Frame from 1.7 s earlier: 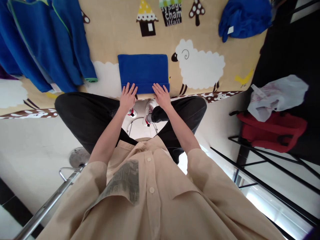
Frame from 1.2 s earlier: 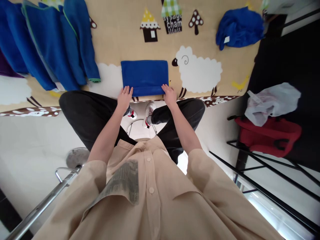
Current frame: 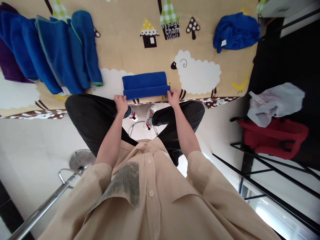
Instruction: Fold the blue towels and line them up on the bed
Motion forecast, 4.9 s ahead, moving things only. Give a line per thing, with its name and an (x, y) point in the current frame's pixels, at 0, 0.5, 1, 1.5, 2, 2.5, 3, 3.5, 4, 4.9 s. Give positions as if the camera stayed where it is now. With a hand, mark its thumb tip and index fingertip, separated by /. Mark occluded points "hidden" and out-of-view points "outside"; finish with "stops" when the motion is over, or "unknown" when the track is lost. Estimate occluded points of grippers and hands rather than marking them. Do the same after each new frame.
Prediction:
folded blue towel: (146, 85) (145, 85) (146, 85) (147, 90) (148, 88) (148, 90) (145, 91) (122, 67) (101, 68) (106, 64)
left hand: (124, 95)/(125, 98) (131, 99)/(128, 90) (134, 99)/(135, 88) (131, 104)/(136, 94) (130, 93)/(127, 91) (128, 91)/(125, 93) (132, 90)/(132, 90) (110, 54)/(106, 54) (82, 58)/(78, 56) (86, 68)/(32, 27)
right hand: (168, 89)/(169, 93) (171, 91)/(169, 86) (163, 96)/(158, 85) (167, 97)/(161, 90) (165, 90)/(168, 85) unknown

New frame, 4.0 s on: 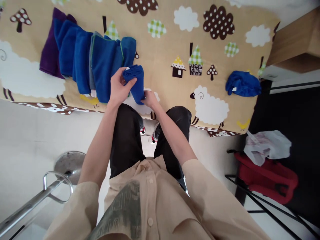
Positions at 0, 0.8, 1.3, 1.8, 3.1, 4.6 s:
folded blue towel: (137, 83) (139, 80) (135, 71) stops
blue towel with white tag: (243, 84) (243, 84) (243, 84) (243, 84) hidden (159, 148)
left hand: (135, 76)/(130, 72) (143, 86)/(116, 48) (142, 81)/(139, 67) (147, 91)/(146, 86) (157, 97)/(152, 98) (132, 158)/(134, 155)
right hand: (143, 100)/(141, 97) (133, 103)/(145, 84) unknown

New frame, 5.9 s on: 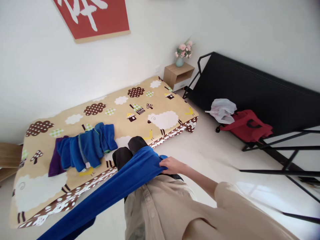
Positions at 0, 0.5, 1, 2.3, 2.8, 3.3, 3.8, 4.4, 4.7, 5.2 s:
blue towel with white tag: (113, 190) (110, 190) (127, 156) (150, 113) (145, 107) (148, 115) (149, 120) (156, 113) stops
right hand: (161, 172)/(162, 169) (174, 172)/(175, 171) (197, 120)/(197, 121) (184, 89)/(183, 90) (175, 101)/(174, 100) (179, 115)/(178, 116) (180, 119)/(180, 119) (145, 131)/(142, 129) (161, 122)/(160, 118) (173, 118)/(172, 114)

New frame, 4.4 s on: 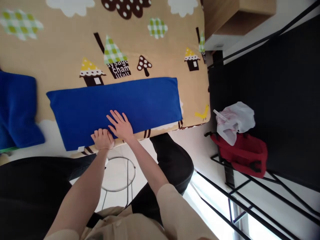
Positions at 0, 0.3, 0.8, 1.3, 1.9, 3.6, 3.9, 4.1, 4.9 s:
left hand: (109, 134)/(107, 133) (110, 134)/(108, 133) (108, 136)/(108, 135) (163, 126)/(165, 118) (131, 120)/(128, 109) (74, 104)/(69, 94) (93, 116)/(87, 105) (108, 126)/(105, 116) (109, 128)/(105, 115)
right hand: (111, 125)/(108, 116) (150, 114)/(151, 104) (171, 113)/(173, 104) stops

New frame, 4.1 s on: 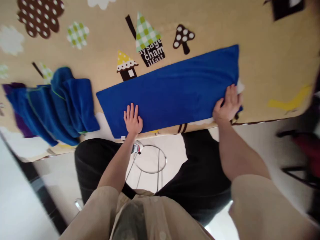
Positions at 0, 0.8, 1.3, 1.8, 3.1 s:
left hand: (141, 119)/(138, 108) (143, 119)/(139, 107) (143, 120)/(139, 107) (144, 118)/(139, 108) (146, 151)/(147, 153)
right hand: (217, 104)/(223, 90) (153, 99)/(150, 88) (206, 85)/(204, 73) (230, 108)/(236, 97) (167, 127)/(168, 127)

